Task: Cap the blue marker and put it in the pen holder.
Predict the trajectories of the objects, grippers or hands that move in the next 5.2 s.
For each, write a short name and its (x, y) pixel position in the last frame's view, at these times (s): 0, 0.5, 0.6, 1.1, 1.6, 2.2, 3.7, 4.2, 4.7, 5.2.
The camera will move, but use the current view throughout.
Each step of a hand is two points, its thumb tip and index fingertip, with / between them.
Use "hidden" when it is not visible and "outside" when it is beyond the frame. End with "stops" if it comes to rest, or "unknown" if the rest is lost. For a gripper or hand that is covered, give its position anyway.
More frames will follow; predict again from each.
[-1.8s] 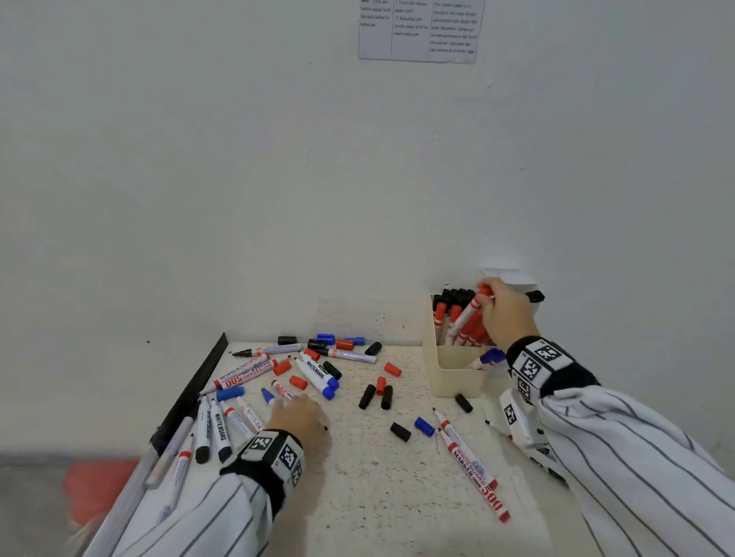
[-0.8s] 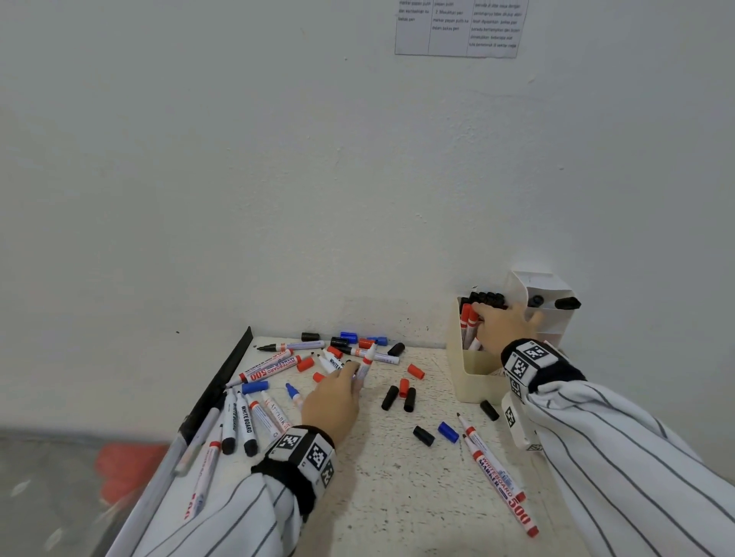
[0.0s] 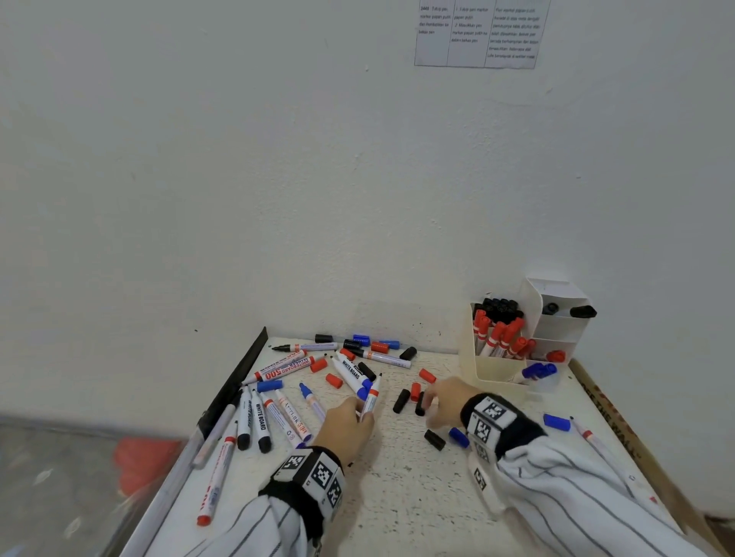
black-tipped marker with red band: (370, 402) (367, 426) (367, 427) (370, 427) (382, 419) (393, 380) (479, 287) (483, 281) (482, 299) (479, 299)
black marker cap: (435, 440) (420, 407) (416, 401) (413, 403) (408, 405) (412, 357) (484, 270) (499, 250) (492, 277) (484, 287)
black-tipped marker with red band: (279, 364) (279, 364) (279, 364) (279, 364) (279, 364) (279, 364) (279, 364) (297, 354) (322, 324) (350, 342)
left hand: (371, 406)/(367, 403) (368, 426)/(366, 425) (367, 426)/(367, 423) (368, 426)/(369, 418) (391, 424)/(387, 403) (398, 368)/(410, 384) (287, 362)/(285, 348) (287, 362)/(286, 345) (320, 318)/(312, 306) (330, 335)/(334, 337)
right hand: (427, 422)/(423, 408) (411, 405)/(413, 407) (412, 402)/(408, 401) (408, 408)/(398, 396) (404, 380)/(412, 410) (410, 335)/(415, 358) (491, 268)/(484, 264) (496, 250)/(491, 245) (483, 280)/(491, 276) (483, 286)/(488, 284)

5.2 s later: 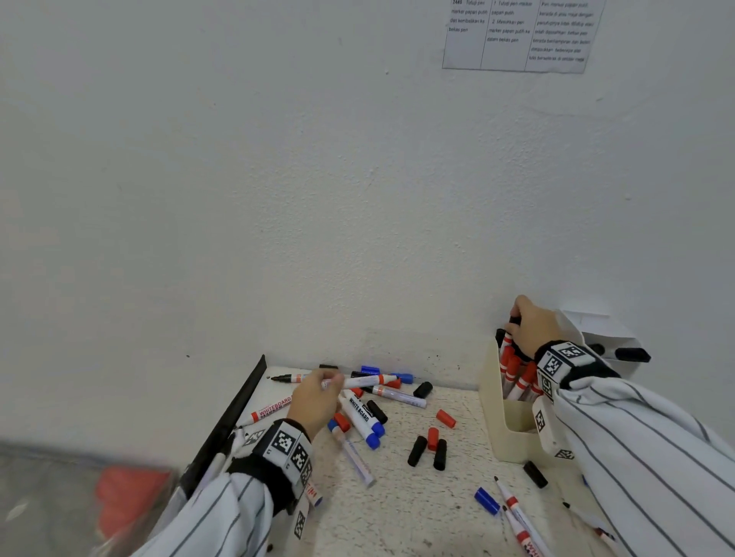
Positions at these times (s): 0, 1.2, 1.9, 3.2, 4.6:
black-tipped marker with red band: (359, 381) (382, 422) (394, 469) (536, 493) (528, 325)
black marker cap: (535, 474) hidden (490, 450) (564, 452) (539, 299)
red whiteboard 500 marker: (523, 536) (523, 536) (523, 536) (523, 536) (443, 544)
left hand: (337, 373)/(341, 375) (366, 430)/(370, 431) (381, 473)/(389, 463) (529, 482)/(527, 474) (468, 509)/(472, 494)
right hand: (515, 320)/(520, 318) (507, 434)/(505, 446) (486, 452)/(480, 441) (551, 427)/(562, 454) (532, 300)/(537, 291)

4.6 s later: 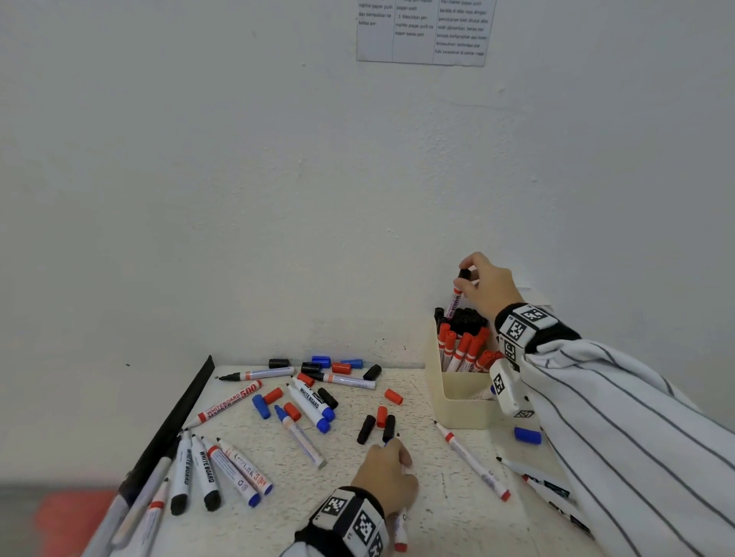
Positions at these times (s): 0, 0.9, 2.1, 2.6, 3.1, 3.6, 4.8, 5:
black-tipped marker with red band: (455, 301) (446, 301) (464, 311) (448, 296) (442, 317) (440, 320) stops
black marker cap: (464, 277) (463, 267) (479, 281) (463, 265) (451, 288) (446, 295) (445, 301) (446, 301)
red whiteboard 500 marker: (401, 515) (356, 478) (418, 466) (363, 431) (367, 431) (353, 451) stops
blue marker cap: (427, 470) (427, 470) (422, 467) (367, 444) (378, 428) stops
left hand: (410, 474)/(414, 460) (368, 441)/(373, 433) (426, 468)/(417, 457) (366, 445)/(358, 418) (370, 425)/(368, 414) (358, 416)/(361, 415) stops
right hand: (458, 278)/(463, 269) (462, 268)/(460, 261) (478, 282)/(476, 276) (466, 265)/(463, 261) (441, 290)/(447, 286) (440, 296)/(446, 288) (433, 304)/(443, 296) (437, 296)/(445, 295)

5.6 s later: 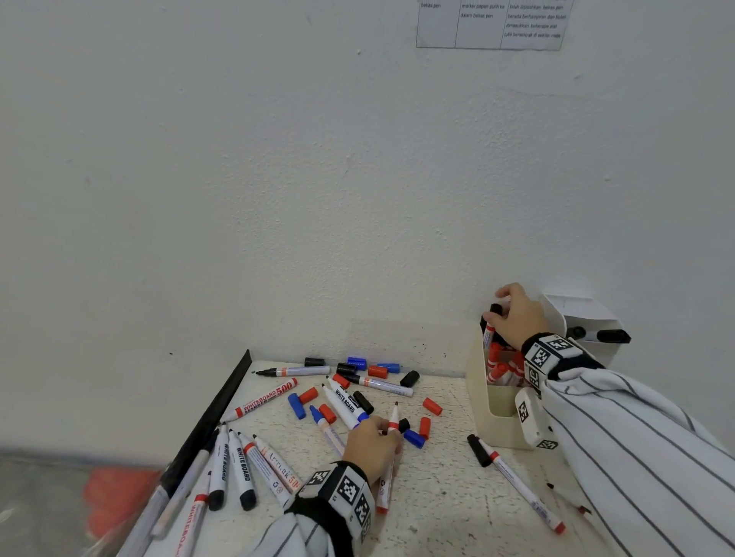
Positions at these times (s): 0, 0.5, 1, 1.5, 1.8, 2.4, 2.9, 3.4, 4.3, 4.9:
black-tipped marker with red band: (489, 333) (491, 335) (489, 335) (492, 334) (492, 336) (490, 335) (506, 293) (531, 296) (545, 308) (532, 296)
black marker cap: (496, 310) (496, 311) (497, 312) (501, 311) (501, 312) (499, 310) (529, 260) (548, 266) (559, 273) (556, 266)
left hand: (397, 427)/(397, 423) (395, 424)/(397, 422) (395, 432)/(398, 428) (395, 431)/(400, 428) (394, 431)/(398, 427) (398, 432)/(402, 430) (398, 430)/(402, 429) (408, 434)/(412, 430) stops
right hand: (487, 313)/(495, 301) (491, 317)/(490, 308) (486, 318)/(496, 314) (491, 318)/(493, 308) (486, 320)/(497, 316) (483, 320)/(499, 316) (521, 266)/(522, 250) (541, 274)/(537, 263) (553, 279)/(547, 268) (547, 270)/(546, 259)

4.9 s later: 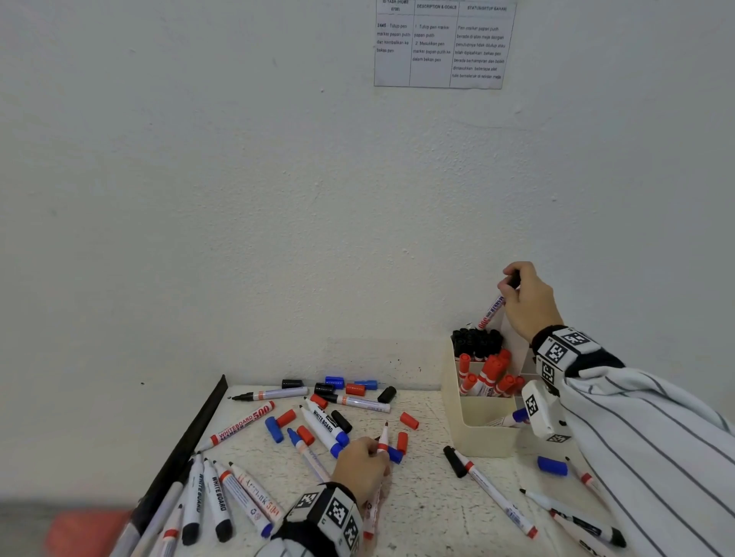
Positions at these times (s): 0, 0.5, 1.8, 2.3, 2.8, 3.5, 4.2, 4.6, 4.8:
black-tipped marker with red band: (494, 309) (466, 320) (462, 328) (462, 330) hidden hidden hidden hidden hidden
black marker cap: (513, 280) (481, 292) (468, 309) (467, 312) (470, 324) hidden hidden hidden hidden
red whiteboard 500 marker: (377, 483) (374, 482) (362, 479) (368, 474) (374, 475) (372, 473) (353, 457) (336, 436) (338, 450)
red marker cap: (410, 421) (410, 421) (410, 421) (410, 421) (410, 421) (410, 421) (410, 421) (403, 441) (397, 415)
left hand: (385, 448)/(389, 446) (383, 448)/(390, 451) (371, 443)/(375, 439) (376, 433)/(378, 433) (382, 435)/(383, 432) (379, 433)/(380, 430) (356, 420)/(347, 413) (335, 432)/(334, 427) (346, 453)/(344, 434)
right hand: (506, 284)/(504, 274) (480, 299)/(470, 289) (460, 310)/(465, 306) (454, 312)/(463, 309) (460, 317)/(461, 318) (458, 329)/(460, 336) (398, 379)/(388, 371) (399, 450)/(402, 438) (390, 422)/(392, 401)

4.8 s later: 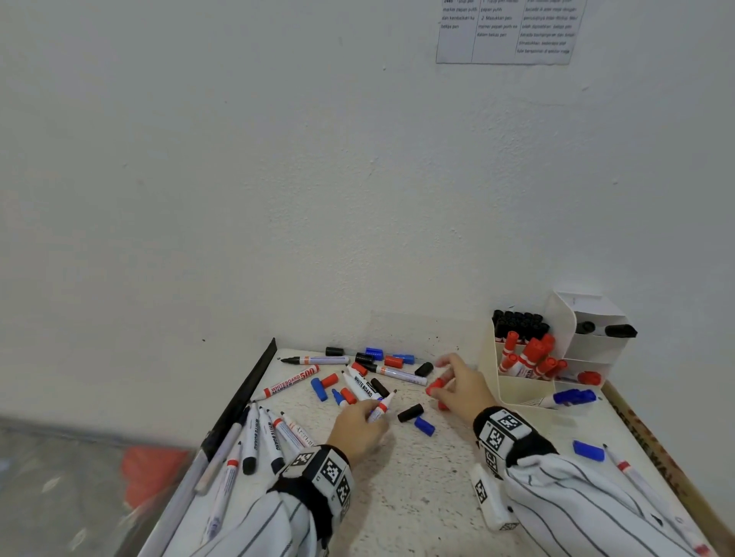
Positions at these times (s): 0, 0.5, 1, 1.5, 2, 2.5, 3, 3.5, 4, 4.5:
red whiteboard 500 marker: (379, 411) (405, 420) (414, 432) (491, 343) (510, 361) hidden hidden hidden hidden hidden
red marker cap: (435, 386) (421, 410) (425, 422) (518, 315) (524, 346) hidden hidden hidden hidden hidden
red marker cap: (442, 404) (442, 404) (442, 404) (442, 404) (442, 404) (442, 404) (549, 539) (583, 450) (583, 446) (541, 444)
white marker with red ends: (525, 462) (525, 462) (525, 462) (525, 462) (525, 462) (525, 462) (525, 462) (546, 482) (519, 481) (497, 464)
left hand: (387, 413)/(384, 397) (402, 420)/(404, 413) (416, 426)/(421, 451) (408, 403)/(395, 388) (398, 419)/(395, 406) (394, 434)/(388, 423) (391, 445)/(387, 433) (538, 487)/(538, 464) (537, 491)/(526, 474) (474, 476)/(479, 452)
right hand: (429, 391)/(432, 372) (416, 394)/(426, 417) (420, 397)/(426, 427) (509, 312)/(504, 310) (520, 346)/(522, 339) outside/(543, 541) (540, 537)/(549, 543) (582, 448)/(573, 448) (571, 448)/(568, 441) (550, 449)/(541, 435)

